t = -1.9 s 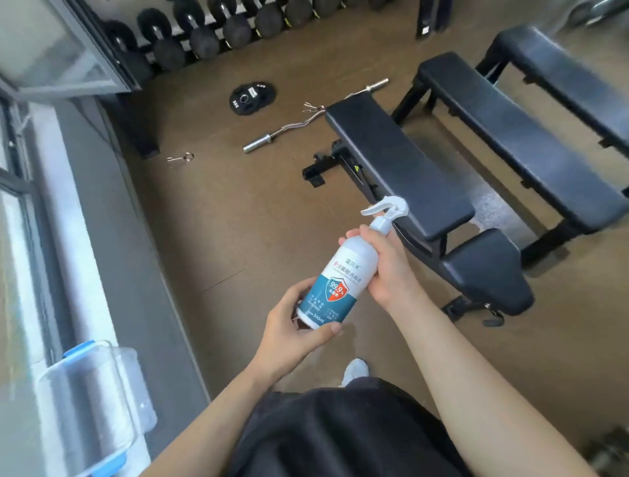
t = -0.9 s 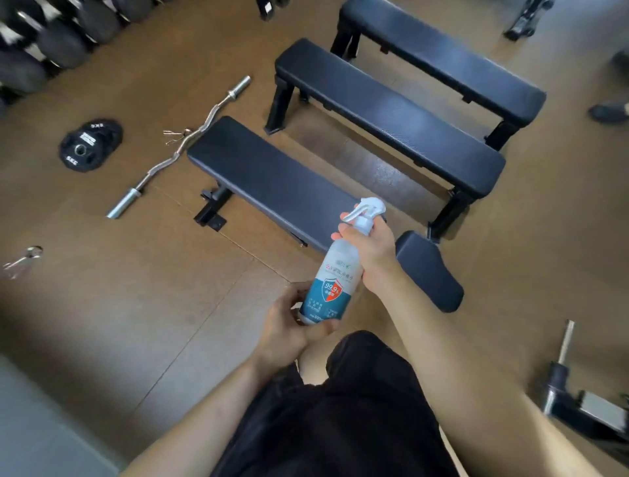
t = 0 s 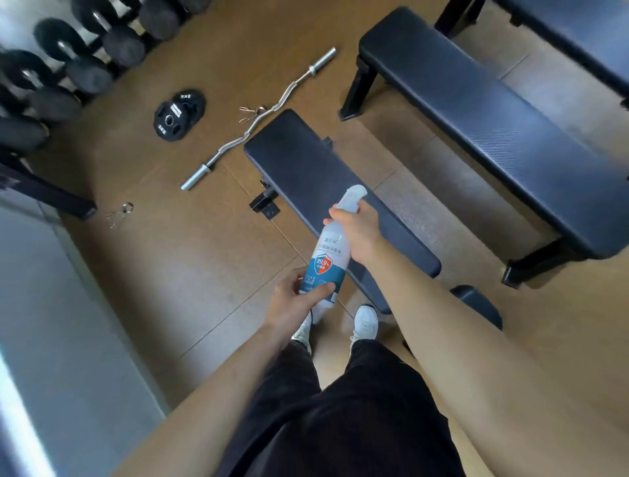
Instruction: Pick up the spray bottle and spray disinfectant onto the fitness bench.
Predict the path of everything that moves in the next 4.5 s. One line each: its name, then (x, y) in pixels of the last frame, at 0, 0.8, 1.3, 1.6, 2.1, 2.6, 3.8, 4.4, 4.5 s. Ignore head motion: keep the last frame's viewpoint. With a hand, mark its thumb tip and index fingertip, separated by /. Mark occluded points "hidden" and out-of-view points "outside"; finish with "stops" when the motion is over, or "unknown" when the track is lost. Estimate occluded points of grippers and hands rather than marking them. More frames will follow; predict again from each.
white spray bottle with teal label: (332, 251) (256, 190) (260, 192) (263, 189) (311, 271) (394, 427) outside outside outside
left hand: (335, 285)/(317, 271) (254, 212)/(252, 214) (252, 213)/(254, 212) (256, 212)/(260, 213) (301, 309)/(299, 292) outside/(370, 450) outside outside outside
right hand: (325, 212)/(335, 209) (247, 161)/(257, 154) (252, 162)/(262, 158) (255, 164)/(266, 157) (315, 232)/(325, 229) (402, 377)/(412, 372) outside outside outside

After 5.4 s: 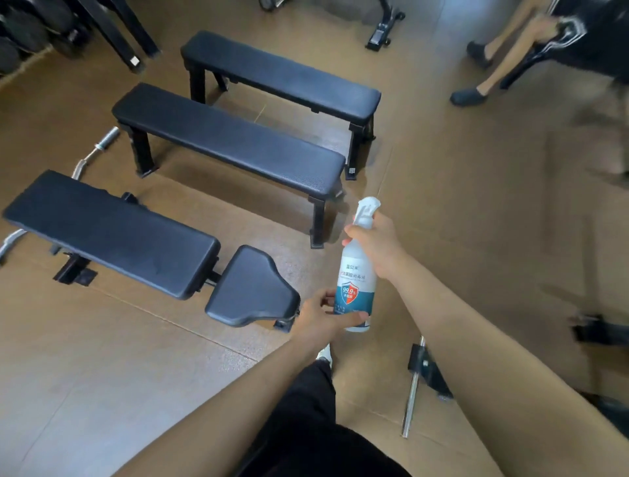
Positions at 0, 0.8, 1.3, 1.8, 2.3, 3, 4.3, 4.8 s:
white spray bottle with teal label: (357, 270) (325, 145) (325, 122) (293, 99) (210, 67) (134, 17) (361, 13) (388, 22)
left hand: (369, 319)/(345, 297) (339, 174)/(322, 172) (346, 142)/(327, 140) (313, 115)/(293, 121) (228, 80)/(214, 86) (152, 24)/(140, 40) (368, 21)/(355, 26) (397, 27)/(383, 37)
right hand: (347, 228)/(352, 222) (311, 111)/(314, 108) (303, 97)/(304, 92) (270, 71)/(271, 67) (186, 39)/(189, 37) outside outside (382, 6)/(386, 4)

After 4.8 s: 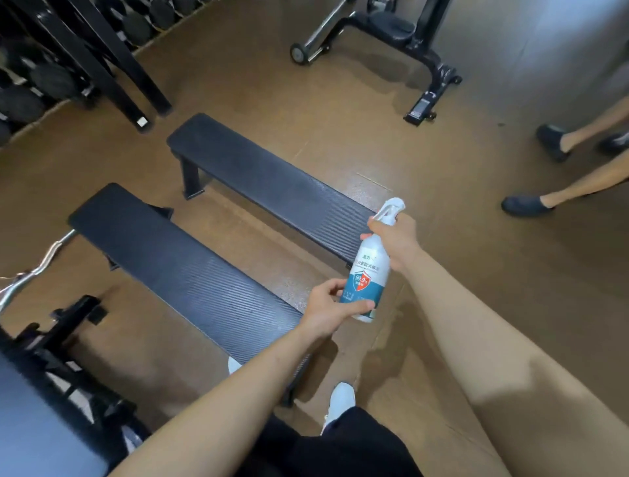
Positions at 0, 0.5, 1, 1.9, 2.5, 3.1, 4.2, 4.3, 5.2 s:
white spray bottle with teal label: (370, 266) (258, 201) (155, 131) (167, 129) (301, 194) (360, 293) outside outside outside
left hand: (373, 305)/(356, 290) (258, 231)/(250, 224) (157, 154)/(155, 153) (170, 153)/(166, 149) (313, 224)/(297, 221) (373, 336)/(355, 322) outside outside outside
right hand: (368, 225)/(376, 221) (252, 165)/(260, 163) (150, 101)/(150, 96) (160, 100)/(160, 94) (292, 157)/(296, 153) (347, 249)/(351, 247) outside outside outside

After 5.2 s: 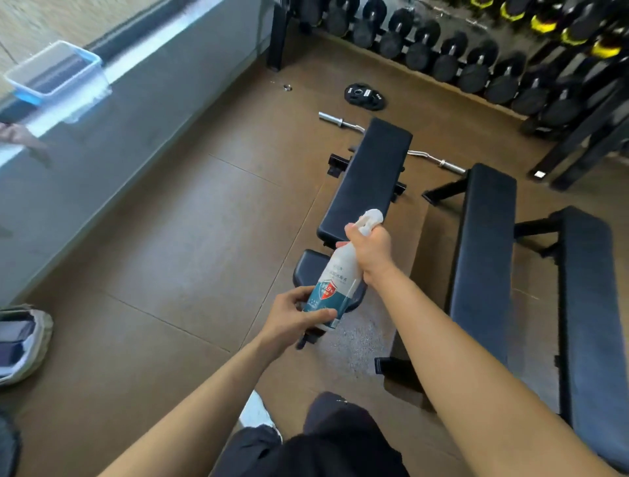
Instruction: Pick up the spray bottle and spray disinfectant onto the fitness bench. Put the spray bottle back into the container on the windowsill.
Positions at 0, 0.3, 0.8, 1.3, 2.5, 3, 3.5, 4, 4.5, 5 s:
white spray bottle with teal label: (340, 274) (320, 196) (321, 123) (293, 71) outside (34, 8) (46, 37) (50, 49) (57, 57) (57, 57)
small pinkish cloth: (20, 138) (20, 138) (20, 138) (20, 138) (20, 138) (20, 138) (20, 138) (20, 138) (15, 137) (43, 165)
left hand: (336, 308)/(325, 292) (305, 222)/(301, 208) (304, 129)/(300, 126) (271, 79)/(273, 76) outside outside (32, 20)/(32, 21) (29, 38)/(25, 37) (4, 103)/(3, 108) (19, 135)/(15, 138)
right hand: (349, 226)/(355, 226) (338, 155)/(344, 156) (340, 88)/(346, 97) (309, 33)/(320, 47) outside (40, 12)/outside (41, 16)/(39, 15) (39, 29)/(42, 32) (72, 51)/(77, 44) (87, 66)/(92, 56)

